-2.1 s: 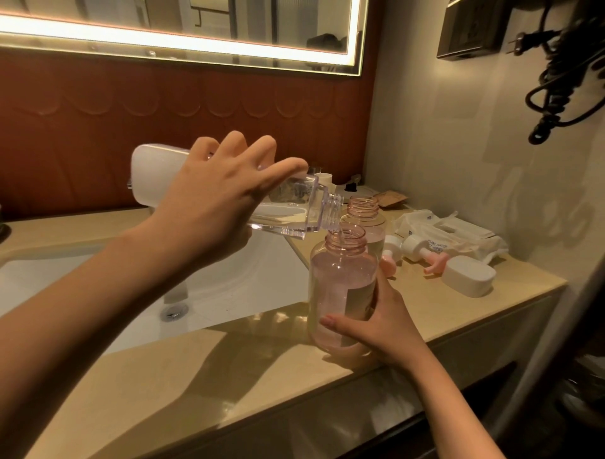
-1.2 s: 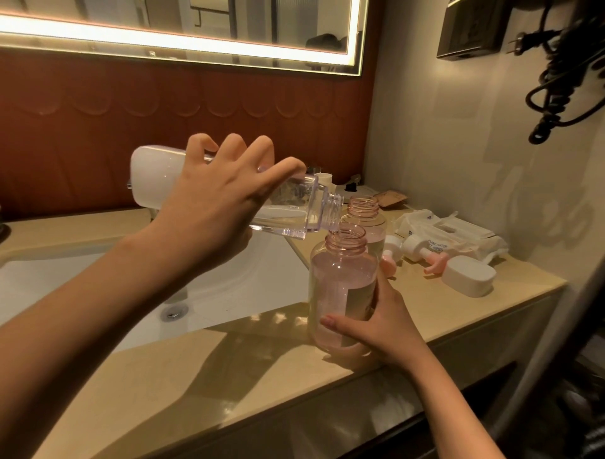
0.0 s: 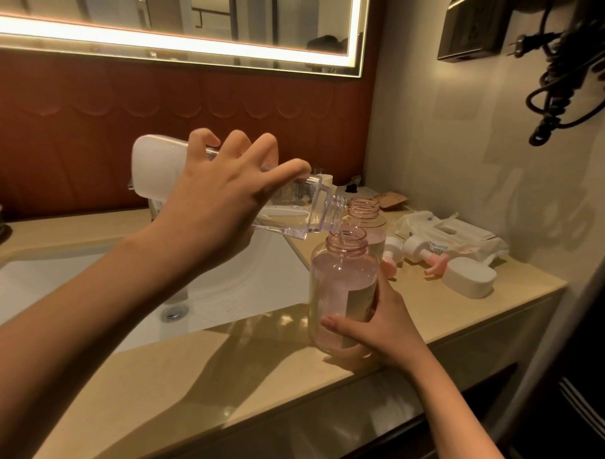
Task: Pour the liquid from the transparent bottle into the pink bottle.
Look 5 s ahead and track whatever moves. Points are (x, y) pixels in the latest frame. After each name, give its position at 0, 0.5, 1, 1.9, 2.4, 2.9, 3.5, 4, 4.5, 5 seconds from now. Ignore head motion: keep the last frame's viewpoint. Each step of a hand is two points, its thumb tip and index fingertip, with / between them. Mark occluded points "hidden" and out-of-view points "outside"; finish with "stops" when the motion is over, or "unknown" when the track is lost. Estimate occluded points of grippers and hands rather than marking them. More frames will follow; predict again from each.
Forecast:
tall transparent bottle: (236, 188) (237, 186) (238, 184) (240, 180) (240, 177) (241, 171) (244, 159) (250, 145) (258, 133) (273, 122)
left hand: (241, 208)/(297, 157) (240, 208)/(299, 157) (238, 203)/(300, 154) (244, 198)/(305, 154) (246, 197)/(307, 154) (251, 189)/(313, 148) (264, 179)/(313, 151) (270, 174)/(326, 150) (292, 169)/(329, 153) (312, 165)/(347, 155)

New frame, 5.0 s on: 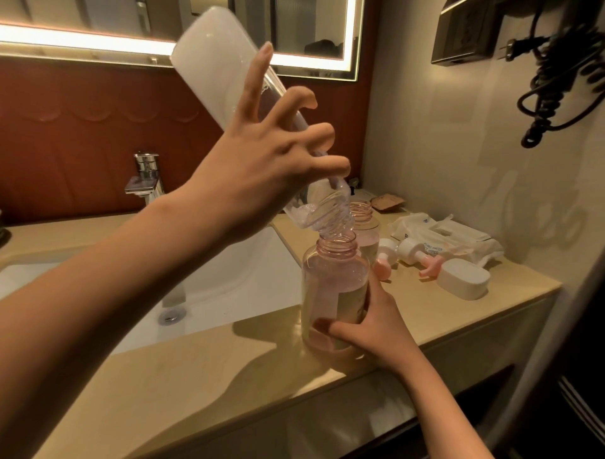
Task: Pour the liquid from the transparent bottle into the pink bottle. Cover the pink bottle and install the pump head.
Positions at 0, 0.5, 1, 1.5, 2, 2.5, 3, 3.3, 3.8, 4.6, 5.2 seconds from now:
tall transparent bottle: (263, 127) (273, 122) (232, 230) (225, 275) (219, 279) (211, 283) (184, 291) (168, 294) (171, 285) (166, 291) (157, 292)
white bottle cap: (463, 278) (463, 278) (463, 278) (463, 278) (463, 278) (455, 273) (443, 204) (275, 145) (209, 182) (220, 188) (237, 201)
left hand: (302, 168)/(337, 159) (308, 171)/(345, 161) (253, 255)/(278, 186) (275, 266)/(234, 210) (268, 282)/(234, 231) (264, 287)/(241, 244) (268, 290)/(241, 246) (259, 293)/(242, 248) (257, 294)/(245, 251) (261, 296)/(245, 251) (251, 296)/(243, 250)
right hand: (313, 328)/(333, 258) (314, 329)/(335, 258) (312, 326)/(338, 254) (315, 330)/(339, 256) (388, 272)/(372, 251) (423, 284)/(447, 256) (417, 202)/(433, 176) (259, 141)/(251, 96) (192, 199)/(164, 167) (156, 119)/(264, 149) (188, 153)/(255, 160)

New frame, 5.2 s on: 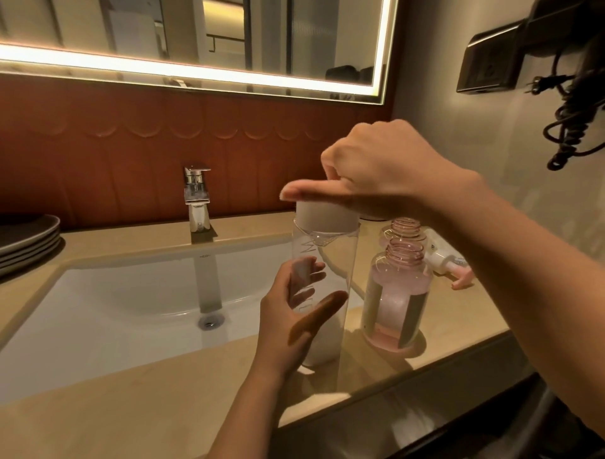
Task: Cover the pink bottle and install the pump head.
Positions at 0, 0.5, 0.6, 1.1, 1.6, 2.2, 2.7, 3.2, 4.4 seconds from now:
tall transparent bottle: (322, 284) (318, 284) (319, 284) (323, 286) (372, 215) (396, 186) (395, 195) (403, 195) (403, 195)
white bottle cap: (327, 214) (321, 207) (321, 207) (315, 207) (357, 156) (390, 159) (396, 166) stops
pink and white pump head: (428, 270) (428, 270) (428, 270) (428, 270) (428, 270) (428, 270) (428, 270) (428, 270) (457, 235)
left hand: (352, 294)/(322, 256) (352, 295)/(320, 258) (354, 294)/(318, 257) (351, 295)/(316, 253) (358, 245)/(294, 196) (405, 282)/(362, 221) (419, 294)/(390, 236) (421, 304)/(403, 242) (416, 297)/(395, 246)
right hand: (294, 173)/(342, 180) (295, 220)/(286, 188) (283, 213)/(303, 196) (271, 190)/(315, 189) (323, 174)/(343, 127) (375, 173)/(390, 146) (380, 185)/(395, 156) (401, 185)/(419, 157) (455, 250)/(441, 220)

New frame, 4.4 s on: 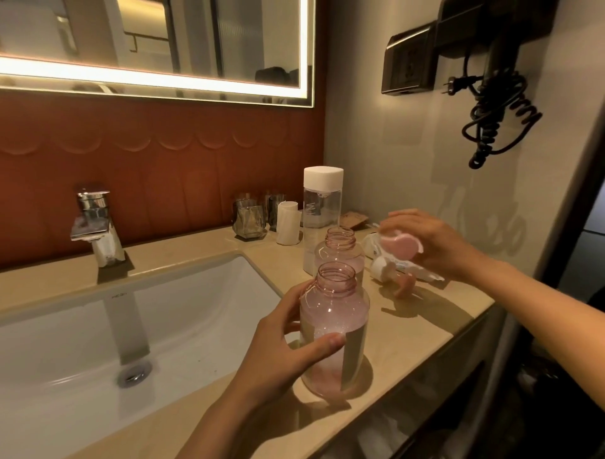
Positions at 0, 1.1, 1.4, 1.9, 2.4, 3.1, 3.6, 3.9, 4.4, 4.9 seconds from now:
pink and white pump head: (393, 246) (351, 167) (334, 235) (336, 259) (337, 260) (328, 262) (335, 261) stops
left hand: (350, 338)/(325, 273) (352, 338)/(329, 272) (353, 340)/(330, 274) (364, 353)/(331, 275) (361, 352)/(330, 278) (360, 350)/(325, 276) stops
right hand: (395, 259)/(378, 229) (336, 177)/(326, 171) (325, 249)/(312, 225) (335, 276)/(317, 242) (296, 285)/(322, 234) (299, 276)/(313, 231) (316, 288)/(333, 249) (312, 260)/(309, 237) (314, 260)/(310, 256) (296, 263)/(293, 260)

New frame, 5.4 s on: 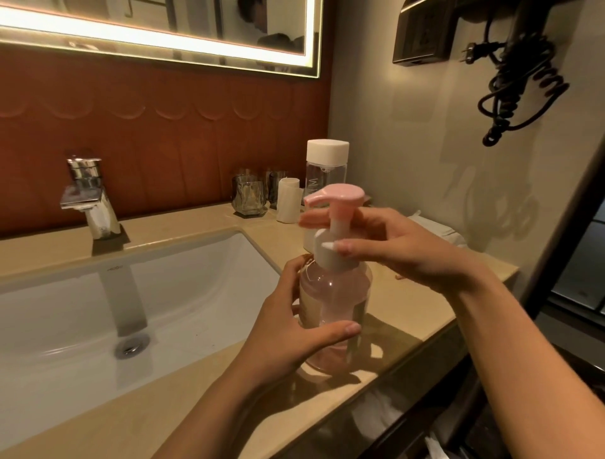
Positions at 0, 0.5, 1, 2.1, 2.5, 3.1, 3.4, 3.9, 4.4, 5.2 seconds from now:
right hand: (320, 249)/(303, 216) (293, 247)/(299, 237) (296, 235)/(308, 228) (300, 234)/(311, 227) (300, 235)/(315, 219) (317, 238)/(298, 217) (303, 243)/(325, 237) (319, 239)/(306, 230) (330, 234)/(317, 231) (310, 229)/(310, 203)

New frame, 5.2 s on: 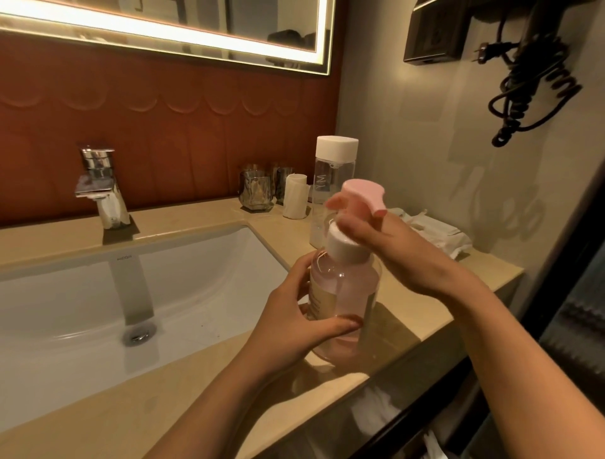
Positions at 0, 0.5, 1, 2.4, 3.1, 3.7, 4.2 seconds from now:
pink and white pump head: (354, 222) (350, 222) (351, 222) (347, 227) stops
left hand: (369, 318)/(338, 246) (367, 313)/(336, 242) (368, 315)/(338, 244) (366, 323)/(342, 260) (363, 322)/(340, 253) (369, 320)/(341, 252) (365, 327)/(337, 257)
right hand: (321, 222)/(320, 198) (308, 237)/(318, 219) (337, 235)/(317, 217) (297, 250)/(323, 212) (300, 253)/(332, 217) (324, 262)/(324, 219) (314, 254)/(335, 220)

